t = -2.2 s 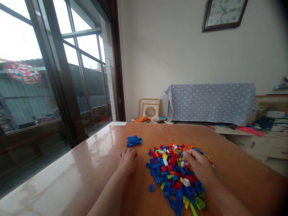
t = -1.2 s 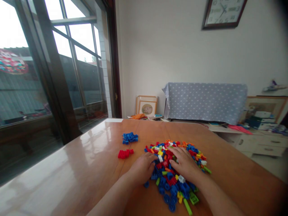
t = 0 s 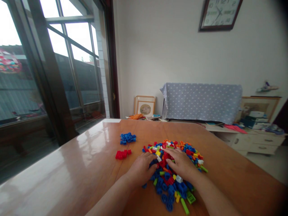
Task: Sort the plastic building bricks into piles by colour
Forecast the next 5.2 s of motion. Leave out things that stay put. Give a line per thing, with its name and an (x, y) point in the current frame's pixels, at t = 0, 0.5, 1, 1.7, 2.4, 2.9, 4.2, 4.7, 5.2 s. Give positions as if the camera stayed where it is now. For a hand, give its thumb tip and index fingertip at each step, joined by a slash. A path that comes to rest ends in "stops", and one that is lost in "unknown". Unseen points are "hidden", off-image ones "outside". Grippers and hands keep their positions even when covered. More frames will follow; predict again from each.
red building brick: (164, 158) (165, 160) (165, 159) (158, 159) (158, 162) (156, 163) (126, 154) (125, 156) hidden
right hand: (169, 160)/(163, 149) (171, 162)/(165, 158) (170, 155)/(168, 152) (163, 158)/(160, 154) (162, 159)/(160, 157) (160, 162)/(159, 155) (166, 158)/(163, 153) (167, 157)/(163, 154) (171, 155)/(167, 153)

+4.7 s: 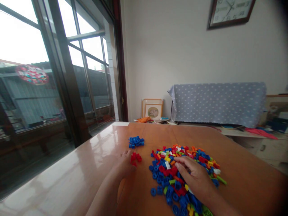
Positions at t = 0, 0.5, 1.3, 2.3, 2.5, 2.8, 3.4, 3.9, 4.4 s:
red building brick: (166, 173) (166, 173) (166, 173) (167, 172) (165, 172) (155, 169) (137, 165) (136, 165) hidden
red building brick: (173, 171) (173, 171) (173, 171) (174, 171) (171, 172) (172, 167) (174, 169) (169, 169) (144, 159)
left hand: (132, 167)/(135, 156) (137, 163)/(137, 151) (140, 158)/(140, 150) (166, 176)/(166, 173) (165, 175)/(166, 174) (156, 167)/(158, 167) (134, 156)/(137, 157) (163, 173)/(166, 161) (146, 161)/(147, 160)
right hand: (178, 164)/(173, 160) (181, 162)/(177, 159) (184, 162)/(179, 160) (175, 173)/(171, 171) (175, 172)/(173, 173) (177, 169)/(177, 172) (178, 167)/(177, 171) (174, 172)/(174, 176) (174, 170)/(171, 169)

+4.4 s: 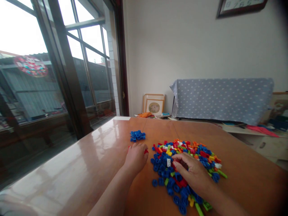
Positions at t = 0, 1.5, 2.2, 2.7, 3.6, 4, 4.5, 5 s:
left hand: (147, 153)/(148, 152) (127, 152)/(130, 153) (131, 153)/(131, 151) (136, 161)/(132, 155) (137, 159)/(133, 147) (143, 153)/(135, 143) (141, 150)/(140, 147) (143, 149)/(141, 141)
right hand: (176, 162)/(173, 162) (180, 156)/(177, 154) (182, 155)/(179, 156) (182, 154)/(180, 156) (183, 155)/(181, 156) (184, 155)/(181, 156) (185, 153)/(183, 154) (192, 150)/(189, 149)

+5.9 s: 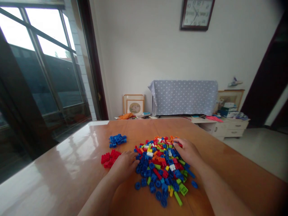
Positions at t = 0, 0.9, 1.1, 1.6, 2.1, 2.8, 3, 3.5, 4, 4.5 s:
small blue building brick: (194, 185) (194, 185) (194, 185) (185, 160) (179, 145) hidden hidden hidden hidden hidden
blue rectangular brick: hidden hidden hidden hidden hidden (165, 152) (164, 152) (163, 151) (159, 148) (145, 155)
left hand: (138, 160)/(140, 156) (139, 161)/(140, 156) (138, 160)/(140, 156) (139, 160)/(141, 157) (139, 163)/(141, 159) (140, 163)/(142, 160) (140, 163)/(142, 159) (141, 163)/(143, 159) (146, 160)/(148, 152) (148, 159)/(149, 150)
right hand: (176, 143)/(173, 142) (186, 134)/(183, 135) (190, 130)/(187, 133) (201, 200)/(205, 200) (180, 147)/(180, 144) (167, 155)/(164, 151) (168, 152)/(164, 148) (163, 156)/(162, 147) (161, 154)/(158, 143) (154, 157)/(151, 149)

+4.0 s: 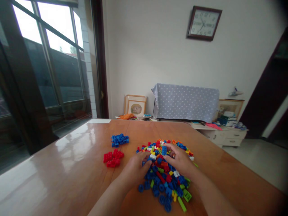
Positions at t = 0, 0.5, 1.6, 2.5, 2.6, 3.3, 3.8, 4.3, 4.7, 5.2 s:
blue rectangular brick: (164, 151) (151, 156) (148, 158) hidden hidden hidden hidden hidden hidden hidden
red building brick: hidden hidden hidden (167, 168) (167, 168) (165, 163) (161, 162) (133, 157) (115, 154) hidden
left hand: (152, 162)/(154, 155) (155, 161)/(155, 152) (150, 166)/(154, 156) (148, 164)/(151, 157) (148, 164)/(151, 157) (151, 168)/(155, 160) (160, 174)/(159, 161) (143, 157)/(144, 155) (114, 154)/(114, 153) (130, 155)/(133, 152)
right hand: (166, 157)/(163, 146) (161, 160)/(157, 151) (172, 155)/(172, 156) (172, 158)/(172, 160) (170, 163)/(171, 165) (168, 164)/(164, 157) (162, 159)/(163, 162) (164, 157)/(163, 158) (170, 153)/(168, 154) (172, 166)/(172, 166)

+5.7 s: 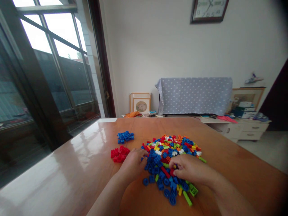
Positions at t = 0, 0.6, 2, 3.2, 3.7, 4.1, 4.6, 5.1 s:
red building brick: (172, 172) (164, 159) hidden hidden hidden hidden hidden hidden
left hand: (146, 158)/(149, 158) (160, 170)/(160, 155) unknown
right hand: (177, 173)/(172, 172) (167, 161)/(169, 164) (167, 153)/(166, 156) (165, 155)/(165, 157) (166, 154)/(166, 157) (167, 154)/(167, 156) (169, 152)/(168, 155) (171, 151)/(170, 154)

